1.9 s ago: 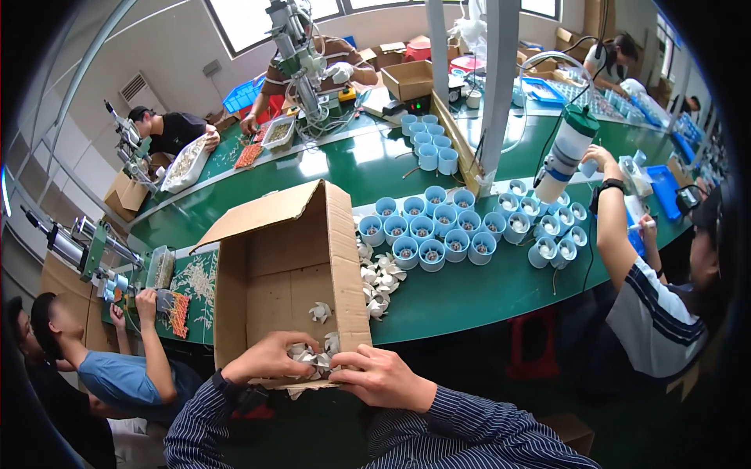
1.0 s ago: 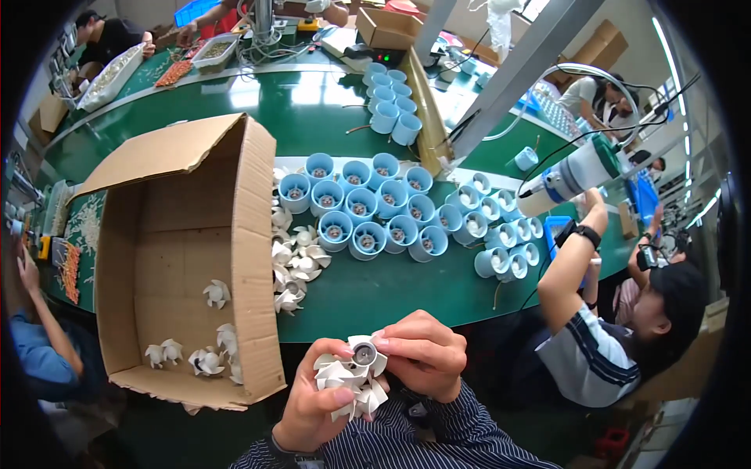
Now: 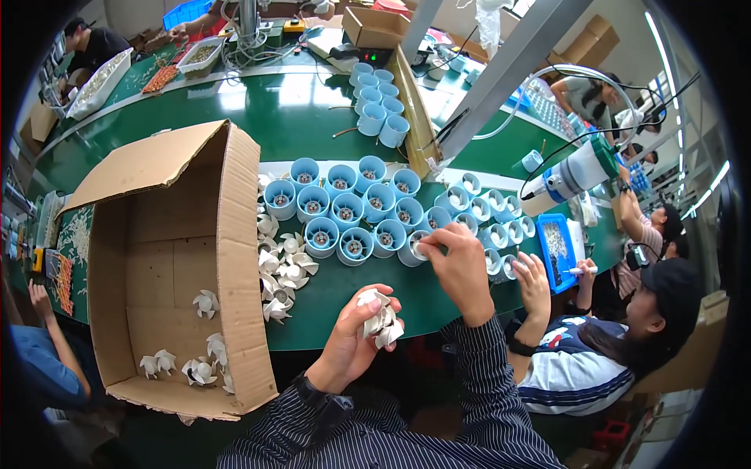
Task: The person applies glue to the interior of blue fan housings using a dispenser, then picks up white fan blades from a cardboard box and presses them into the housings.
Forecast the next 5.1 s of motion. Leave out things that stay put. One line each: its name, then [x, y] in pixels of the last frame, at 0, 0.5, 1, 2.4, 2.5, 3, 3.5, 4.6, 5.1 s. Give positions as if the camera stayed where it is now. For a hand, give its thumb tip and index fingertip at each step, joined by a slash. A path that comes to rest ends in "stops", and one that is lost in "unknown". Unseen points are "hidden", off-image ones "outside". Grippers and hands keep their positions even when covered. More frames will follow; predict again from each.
white fan blade: hidden [370, 303] [452, 244] [436, 219] [437, 220] [432, 224] stops
white fan blade: hidden hidden hidden hidden hidden [386, 309] [417, 261] [389, 229] [390, 235]
bunch of white fan blades: [380, 319] [380, 322] [392, 301] [386, 309] [383, 307] [362, 305] [351, 314] [360, 321] [349, 323]
left hand: [375, 298]/[389, 288] [383, 300]/[392, 290] [391, 289]/[403, 274] [397, 298]/[405, 289] [394, 299]/[400, 288] [382, 315]/[383, 292] [379, 319]/[370, 281] [381, 327]/[371, 284] [369, 312]/[357, 278]
right hand: [427, 241]/[430, 238] [393, 298]/[391, 289] [449, 248]/[443, 246] [435, 218]/[442, 215] [434, 220]/[441, 216] [395, 319]/[395, 301] [421, 271]/[427, 263] [393, 225]/[398, 225] [385, 300]/[390, 288]

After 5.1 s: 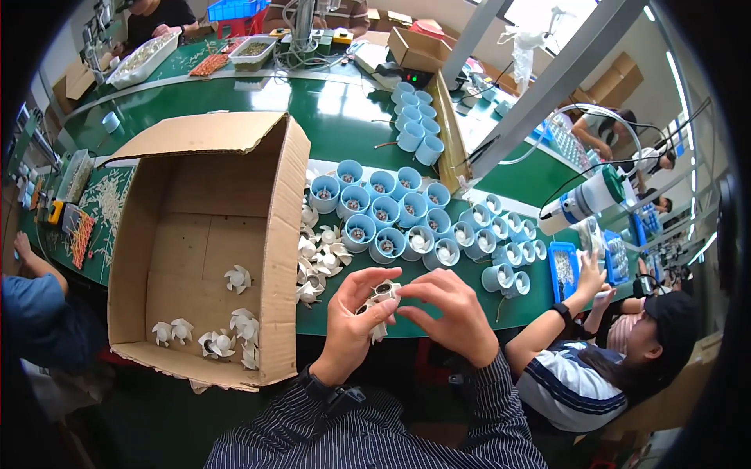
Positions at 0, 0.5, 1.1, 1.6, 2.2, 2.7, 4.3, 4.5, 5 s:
white fan blade: [385, 291] [438, 219] stops
white fan blade: hidden hidden hidden [377, 300] [443, 202] [432, 196] stops
bunch of white fan blades: [375, 313] [380, 318] [387, 313] [375, 312] [387, 323] [386, 327] [382, 307] [376, 300] [388, 245]
left hand: [396, 304]/[388, 273] [373, 290]/[392, 290] [397, 305]/[402, 298] [410, 312]/[393, 288] [407, 320]/[405, 303] [402, 324]/[401, 315] [364, 296]/[393, 302] [359, 298]/[388, 300] [332, 426]/[351, 407]
right hand: [411, 295]/[417, 285] [452, 215]/[455, 213] [440, 221]/[443, 220] [411, 305]/[409, 288] [453, 200]/[455, 205] [445, 191]/[449, 196] [394, 310]/[395, 292] [392, 293]/[395, 283] [400, 238]/[406, 236]

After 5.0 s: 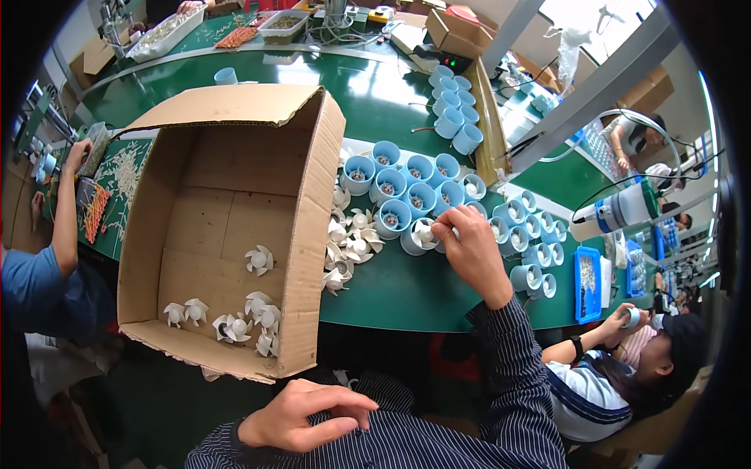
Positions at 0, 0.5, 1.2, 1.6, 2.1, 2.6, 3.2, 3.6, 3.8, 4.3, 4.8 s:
white fan blade: hidden hidden hidden hidden hidden hidden [353, 323] [422, 309] [434, 276] [402, 214] [397, 216]
bunch of white fan blades: hidden hidden [265, 320] [263, 333] [255, 327] [230, 281] [324, 346] [381, 338] [386, 332] [392, 337] [392, 334]
left hand: [351, 422]/[373, 403] [231, 327]/[230, 283] [266, 331]/[276, 289] [276, 355]/[277, 320] [257, 355]/[247, 332] [253, 304]/[256, 288] [340, 336]/[356, 296] [406, 323]/[415, 295] [399, 306]/[417, 295] [396, 305]/[425, 314] [381, 287]/[423, 304]
right hand: [438, 227]/[444, 226] [435, 230]/[439, 225] [300, 377]/[279, 352] [287, 372]/[269, 350] [283, 369]/[272, 349] [291, 377]/[274, 350] [359, 354]/[380, 324] [428, 312]/[440, 311] [445, 276]/[453, 272] [412, 207]/[417, 203] [406, 240]/[407, 224]

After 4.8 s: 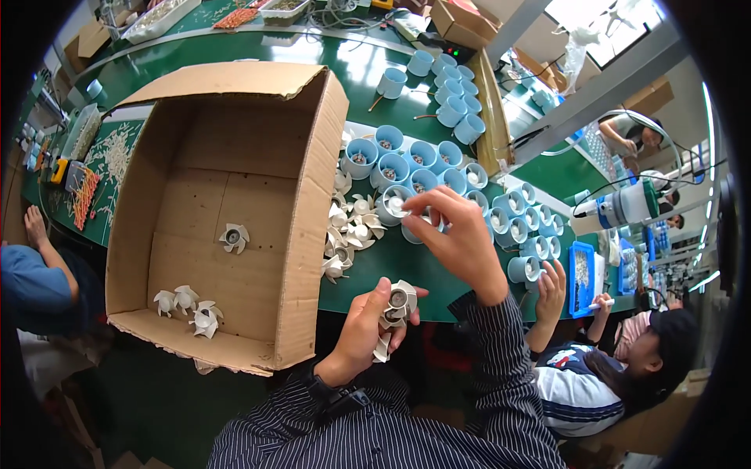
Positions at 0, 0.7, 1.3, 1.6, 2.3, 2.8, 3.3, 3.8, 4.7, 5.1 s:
white fan blade: [400, 298] [416, 246] [423, 187] stops
white fan blade: hidden [394, 312] [401, 293] [408, 284] [475, 184] [454, 185] stops
bunch of white fan blades: [391, 324] [386, 336] [389, 340] [390, 346] [401, 294] [416, 291] [427, 281] [420, 282] [448, 154] [453, 155]
left hand: [381, 275]/[422, 293] [388, 275]/[422, 295] [414, 303]/[415, 272] [422, 292]/[420, 260] [395, 256]/[416, 256] [426, 295]/[429, 268] [444, 296]/[437, 252] [424, 283]/[428, 270] [279, 412]/[296, 370] [241, 242]/[244, 209]
right hand: [408, 227]/[409, 211] [435, 242]/[440, 231] [428, 181]/[431, 177] [432, 193]/[434, 183] [481, 192]/[485, 187] [462, 180]/[465, 181] [458, 177]/[463, 177] [437, 293]/[439, 282] [454, 148]/[459, 149] [454, 154]/[461, 151]

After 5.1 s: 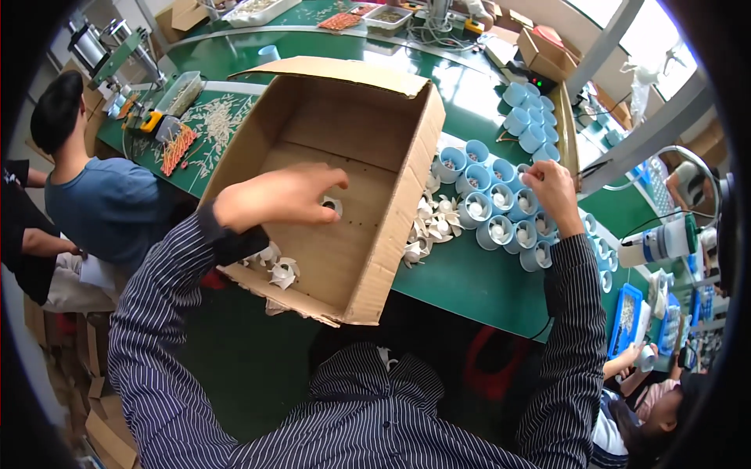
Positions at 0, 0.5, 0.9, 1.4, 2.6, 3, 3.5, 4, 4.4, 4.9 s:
white fan blade: hidden hidden hidden hidden [494, 275] [487, 270] [508, 170] [503, 174] [505, 174] [502, 168]
white fan blade: hidden hidden hidden hidden hidden hidden hidden hidden [474, 288] [483, 263]
bunch of white fan blades: [270, 261] [270, 261] [316, 282] [332, 281] [466, 299] [459, 297] [462, 300] [457, 307] [459, 294] [458, 279]
left hand: [334, 213]/[341, 187] [271, 235]/[277, 224] [310, 292]/[311, 264] [330, 301]/[334, 278] [471, 287]/[480, 269] [460, 284]/[477, 271] [460, 285]/[475, 290] [462, 302]/[473, 299] [473, 300]/[480, 281] [474, 276]/[481, 244]
right hand: [528, 176]/[534, 175] [440, 289]/[440, 264] [351, 325]/[348, 291] [342, 324]/[339, 289] [496, 289]/[505, 282] [496, 285]/[500, 278] [520, 165]/[522, 166] [511, 172]/[514, 173] [506, 176]/[511, 171] [489, 272]/[499, 260]

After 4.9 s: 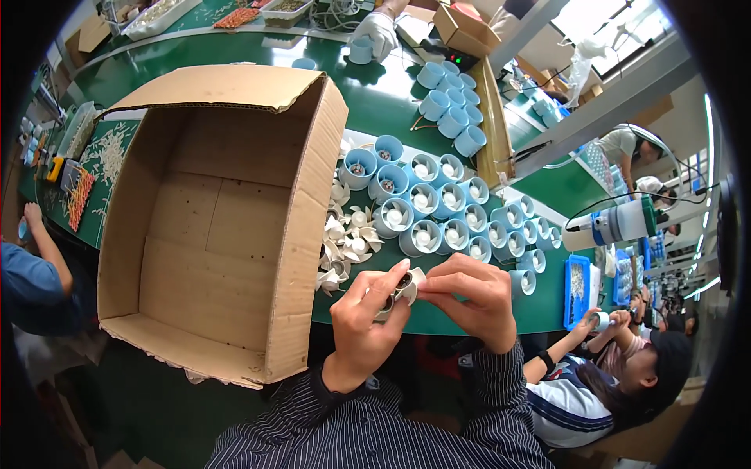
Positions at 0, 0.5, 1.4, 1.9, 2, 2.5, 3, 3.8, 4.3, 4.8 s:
white fan blade: [410, 285] [393, 178] [393, 181] [387, 183] [387, 183] [387, 183] [387, 183] [387, 183] [387, 183] hidden
white fan blade: hidden hidden [399, 306] [390, 297] [391, 256] [391, 149] [391, 151] [388, 155] hidden hidden
bunch of white fan blades: [385, 305] [396, 327] [389, 314] [396, 331] [391, 326] [394, 317] [398, 310] [381, 303] [367, 159] [357, 160]
left hand: [402, 295]/[404, 261] [404, 305]/[413, 299] [421, 316]/[407, 275] [399, 297]/[408, 283] [395, 297]/[407, 285] [402, 319]/[403, 297] [412, 319]/[405, 288] [359, 274]/[396, 282] [406, 308]/[407, 301] [406, 311]/[406, 306]
right hand: [419, 291]/[427, 278] [408, 167]/[413, 165] [400, 180]/[400, 177] [413, 287]/[408, 281] [418, 250]/[417, 241] [401, 146]/[405, 145] [394, 149]/[397, 144] [403, 300]/[401, 291] [378, 151]/[381, 150] [360, 165]/[366, 159]

